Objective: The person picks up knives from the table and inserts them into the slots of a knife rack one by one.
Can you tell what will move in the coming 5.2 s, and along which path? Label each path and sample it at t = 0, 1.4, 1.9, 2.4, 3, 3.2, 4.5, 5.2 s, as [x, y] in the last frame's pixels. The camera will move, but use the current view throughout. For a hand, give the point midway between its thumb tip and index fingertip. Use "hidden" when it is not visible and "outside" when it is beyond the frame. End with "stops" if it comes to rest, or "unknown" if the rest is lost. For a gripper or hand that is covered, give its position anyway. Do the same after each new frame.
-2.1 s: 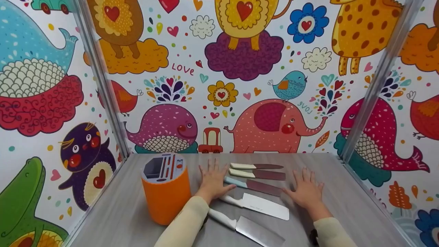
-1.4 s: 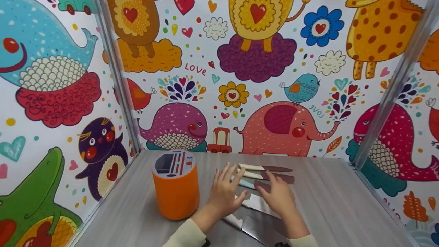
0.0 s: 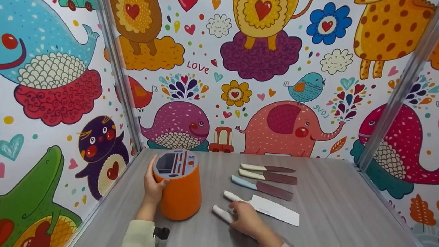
steel cleaver with white handle: [232, 220] [251, 206] [249, 195] [243, 197] [234, 204] [231, 205] [209, 198] [189, 187]
left hand: [163, 168] [169, 167] [170, 167] [166, 161] [224, 184] [230, 187] [212, 176] [185, 167]
right hand: [230, 219] [238, 198] [247, 187] [241, 190] [230, 195] [227, 197] [223, 188] [206, 196]

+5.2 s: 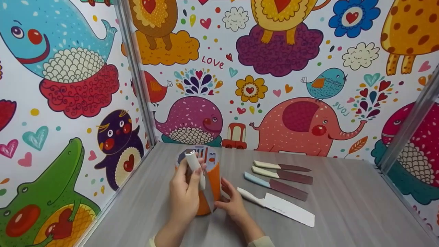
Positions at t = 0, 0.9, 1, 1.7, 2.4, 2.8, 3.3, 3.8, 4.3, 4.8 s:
steel cleaver with white handle: [203, 183] [197, 147] [197, 143] [198, 138] [201, 139] [203, 139] [203, 140] [205, 143] stops
left hand: [199, 163] [186, 132] [190, 127] [195, 123] [201, 128] [204, 133] [203, 134] [192, 141] [175, 162] [186, 168]

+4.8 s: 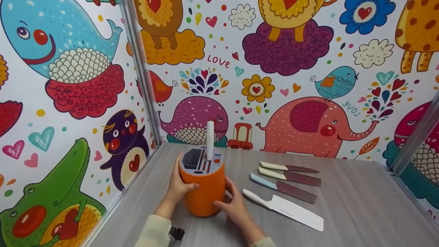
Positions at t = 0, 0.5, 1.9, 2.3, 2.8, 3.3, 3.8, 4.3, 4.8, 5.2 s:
all-white cleaver: [284, 207] [284, 207] [286, 209] [286, 205] [271, 190] [259, 187] [250, 187] [240, 189] [228, 194] [222, 197]
left hand: [192, 169] [193, 170] [193, 169] [193, 169] [193, 169] [193, 170] [189, 165] [185, 162] [216, 173] [224, 178]
right hand: [219, 190] [220, 190] [258, 202] [257, 199] [257, 178] [258, 172] [250, 174] [238, 178] [224, 182] [217, 185]

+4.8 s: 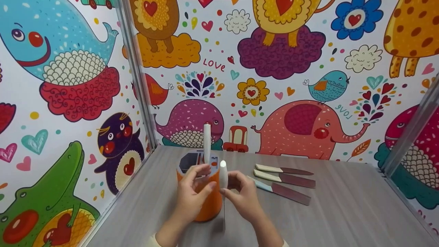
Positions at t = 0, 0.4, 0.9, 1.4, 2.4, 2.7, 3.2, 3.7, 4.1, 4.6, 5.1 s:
all-white cleaver: [224, 196] [218, 198] [216, 199] [209, 196] [200, 187] [195, 180] [187, 164] [191, 148] [195, 137] [200, 140] [204, 148]
left hand: [212, 175] [220, 180] [219, 180] [211, 176] [196, 170] [187, 162] [173, 151] [182, 128] [188, 113] [196, 117] [203, 130]
right hand: [220, 184] [213, 187] [212, 187] [221, 183] [215, 191] stops

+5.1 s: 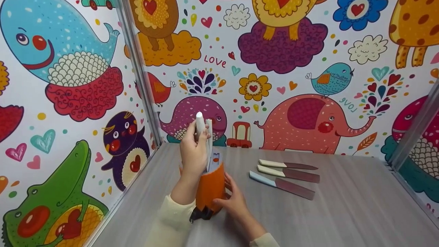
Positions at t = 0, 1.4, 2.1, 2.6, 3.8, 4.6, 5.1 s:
all-white cleaver: [204, 144] [207, 148] [207, 148] [208, 152] stops
left hand: [203, 127] [208, 144] [210, 146] [199, 148] [192, 171] stops
right hand: [218, 187] [218, 187] [218, 187] [218, 187] [219, 187] [220, 188] [243, 184]

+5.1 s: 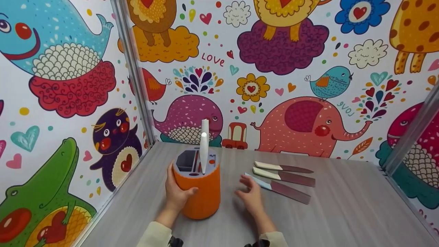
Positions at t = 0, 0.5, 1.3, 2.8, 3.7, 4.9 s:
knife with light blue handle: [277, 187] [278, 187] [279, 195] [268, 178] [232, 187] [209, 193]
left hand: [188, 174] [187, 174] [188, 174] [188, 174] [193, 176] [211, 178]
right hand: [238, 186] [258, 184] [263, 193] [271, 169] [232, 177] [214, 188]

